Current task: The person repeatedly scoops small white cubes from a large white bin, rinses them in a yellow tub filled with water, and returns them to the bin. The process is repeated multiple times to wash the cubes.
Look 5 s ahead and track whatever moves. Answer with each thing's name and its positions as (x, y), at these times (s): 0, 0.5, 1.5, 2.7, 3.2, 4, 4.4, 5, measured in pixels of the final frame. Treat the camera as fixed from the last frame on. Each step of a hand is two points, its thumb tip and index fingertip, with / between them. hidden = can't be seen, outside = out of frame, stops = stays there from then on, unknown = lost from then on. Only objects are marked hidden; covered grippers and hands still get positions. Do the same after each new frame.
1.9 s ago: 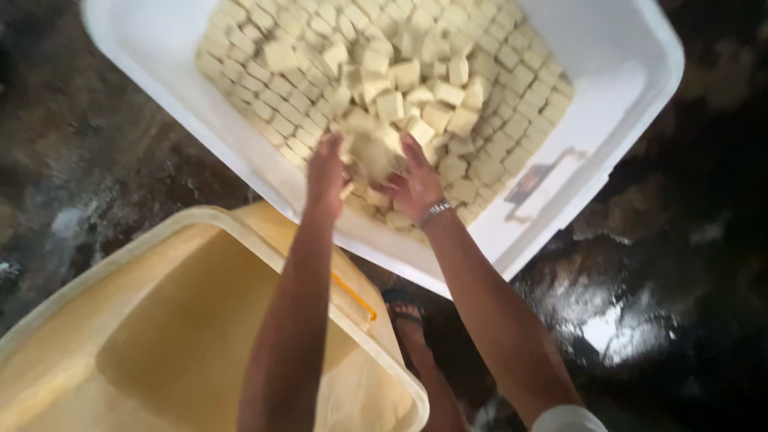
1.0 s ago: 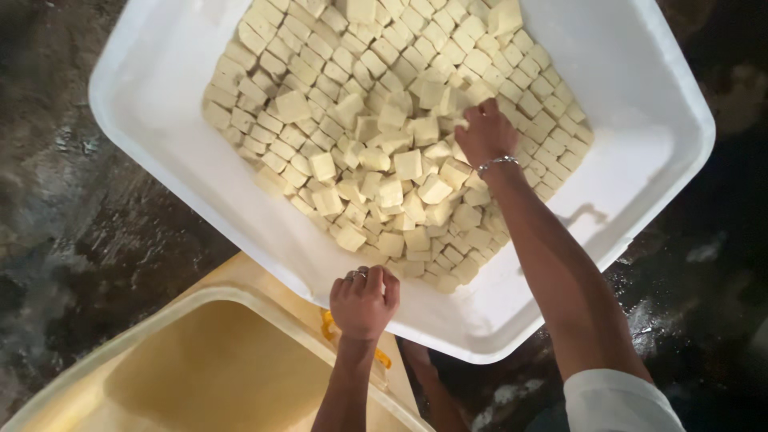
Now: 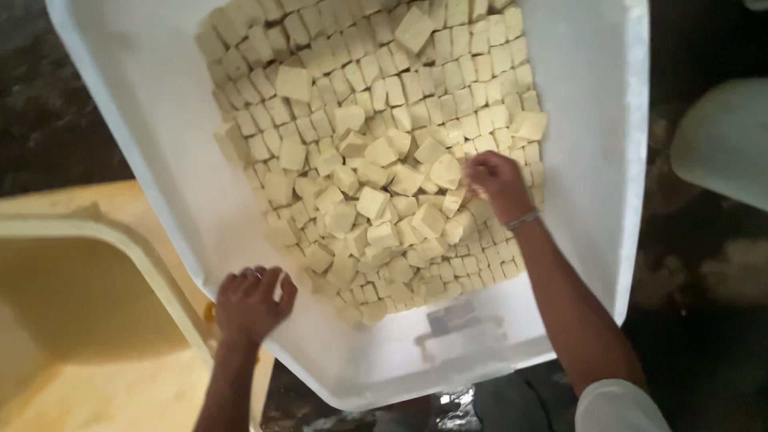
small white tofu piece: hidden hidden hidden (349, 148) (372, 130) (585, 141) outside hidden
left hand: (282, 278)/(279, 280) (333, 232)/(318, 213) (314, 202)/(303, 192) (331, 185)/(315, 156) (347, 195)/(332, 164) (416, 153)/(392, 125) (397, 170)/(379, 141) (335, 207)/(331, 192)
right hand: (465, 171)/(465, 172) (373, 222)/(377, 190) (341, 206)/(330, 192) (353, 164)/(356, 133) (363, 153)/(371, 119) (612, 130)/(605, 128) outside (564, 82)/(545, 74)

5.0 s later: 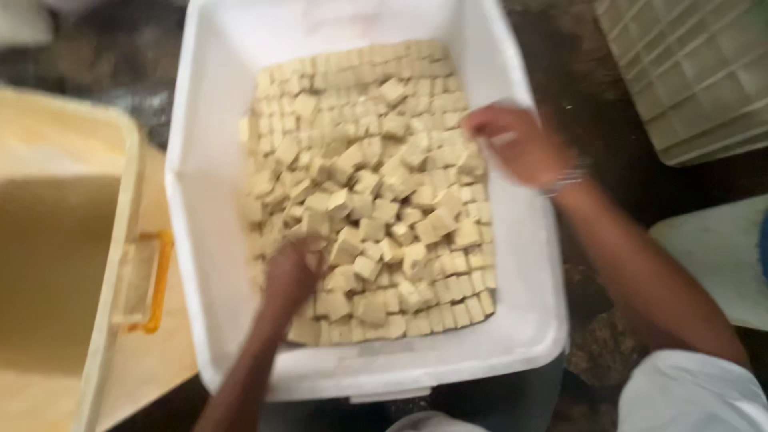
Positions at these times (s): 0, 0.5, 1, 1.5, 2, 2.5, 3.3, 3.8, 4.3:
left hand: (322, 250)/(322, 239) (288, 295)/(269, 290) (241, 296)/(216, 289) (197, 289)/(186, 285) (183, 291)/(185, 288) (242, 255)/(242, 245) (312, 275)/(302, 266) (303, 271)/(307, 259) (312, 268)/(312, 268)
right hand: (479, 138)/(464, 128) (349, 217)/(338, 203) (388, 300)/(382, 289) (401, 282)/(393, 275) (329, 265)/(316, 265) (363, 276)/(333, 273) (390, 175)/(395, 161) (388, 259)/(359, 250) (380, 273)/(370, 265)

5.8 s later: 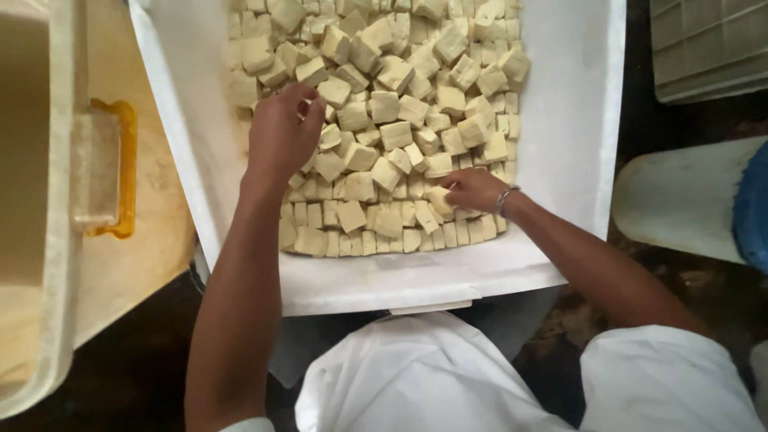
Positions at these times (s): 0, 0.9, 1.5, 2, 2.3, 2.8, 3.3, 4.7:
white tofu cube: (440, 200) (428, 206) (486, 116) (499, 120) (452, 177) hidden hidden hidden
left hand: (322, 101)/(316, 95) (319, 106)/(313, 95) (454, 78)/(491, 90) (461, 96)/(495, 108) (413, 96)/(405, 112) (379, 100)/(376, 91) (393, 98)/(389, 86) (480, 123)/(473, 107)
right hand: (448, 200)/(445, 194) (432, 222)/(431, 193) (486, 165)/(516, 110) (498, 152)/(525, 111) (438, 195)/(448, 158) (396, 228)/(380, 212) (400, 209)/(370, 189) (544, 241)/(509, 232)

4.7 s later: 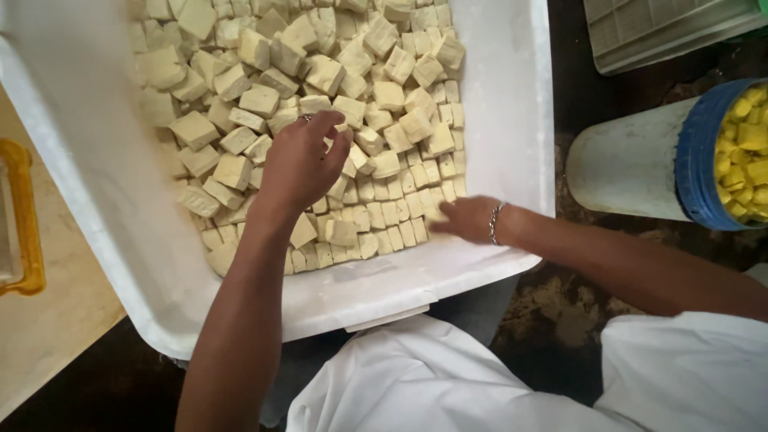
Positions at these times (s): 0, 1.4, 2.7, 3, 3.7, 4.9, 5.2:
white tofu cube: hidden hidden hidden hidden hidden (379, 173) (362, 166)
left hand: (350, 133)/(342, 118) (274, 107)/(267, 95) (347, 222)/(353, 211) (396, 233)/(398, 223) (453, 263)/(442, 236) (247, 267)/(248, 264) (239, 275)/(241, 270)
right hand: (461, 226)/(430, 225) (405, 242)/(409, 237) (458, 237)/(454, 234) (468, 245)/(462, 235) (475, 260)/(469, 237) (391, 172)/(381, 158) (371, 175)/(364, 155)

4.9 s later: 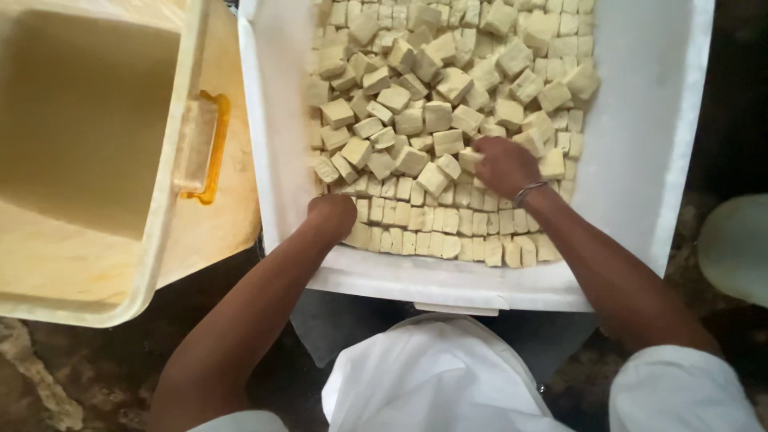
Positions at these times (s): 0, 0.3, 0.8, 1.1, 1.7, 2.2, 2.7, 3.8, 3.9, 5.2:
white tofu cube: (470, 160) (456, 149) hidden hidden hidden hidden hidden hidden hidden hidden
left hand: (341, 219)/(343, 219) (334, 223)/(336, 221) (370, 237)/(368, 225) (368, 232)/(366, 218) (373, 238)/(375, 227) (398, 229)/(391, 215) (418, 226)/(411, 214) (431, 246)/(436, 233) (430, 244)/(433, 234) (434, 222)/(436, 221)
right hand: (483, 160)/(476, 147) (463, 159)/(460, 141) (435, 190)/(434, 174) (429, 184)/(428, 167) (417, 184)/(404, 176) (452, 216)/(445, 195) (451, 242)/(448, 233) (447, 246)/(451, 243) (449, 246)/(448, 239) (483, 178)/(487, 179)

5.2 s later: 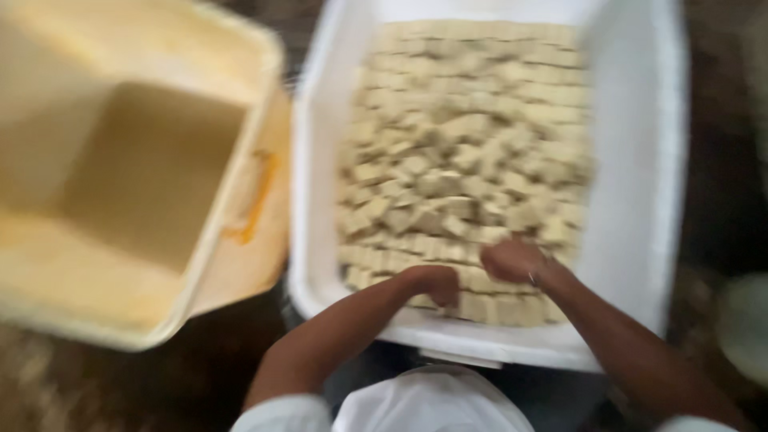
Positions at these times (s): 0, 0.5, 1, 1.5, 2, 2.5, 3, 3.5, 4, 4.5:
white tofu cube: hidden hidden (489, 141) (485, 139) (427, 300) (428, 318) (436, 318) hidden hidden hidden
white tofu cube: hidden hidden hidden hidden hidden hidden hidden hidden (454, 244) (441, 259)
left hand: (446, 304)/(448, 304) (399, 195)/(400, 197) (400, 208)/(391, 188) (390, 216)/(386, 195) (411, 295)/(408, 286) (409, 318)/(415, 308) (417, 314)/(407, 315) (380, 255)/(383, 245) (392, 249)/(384, 245) (401, 271)/(390, 264)
right hand: (496, 266)/(499, 267) (503, 184)/(499, 174) (491, 151)/(499, 135) (479, 153)/(489, 132) (430, 317)/(427, 304) (435, 323)/(425, 313) (454, 261)/(463, 252) (457, 256)/(457, 249) (453, 248)/(459, 238) (444, 269)/(446, 253)

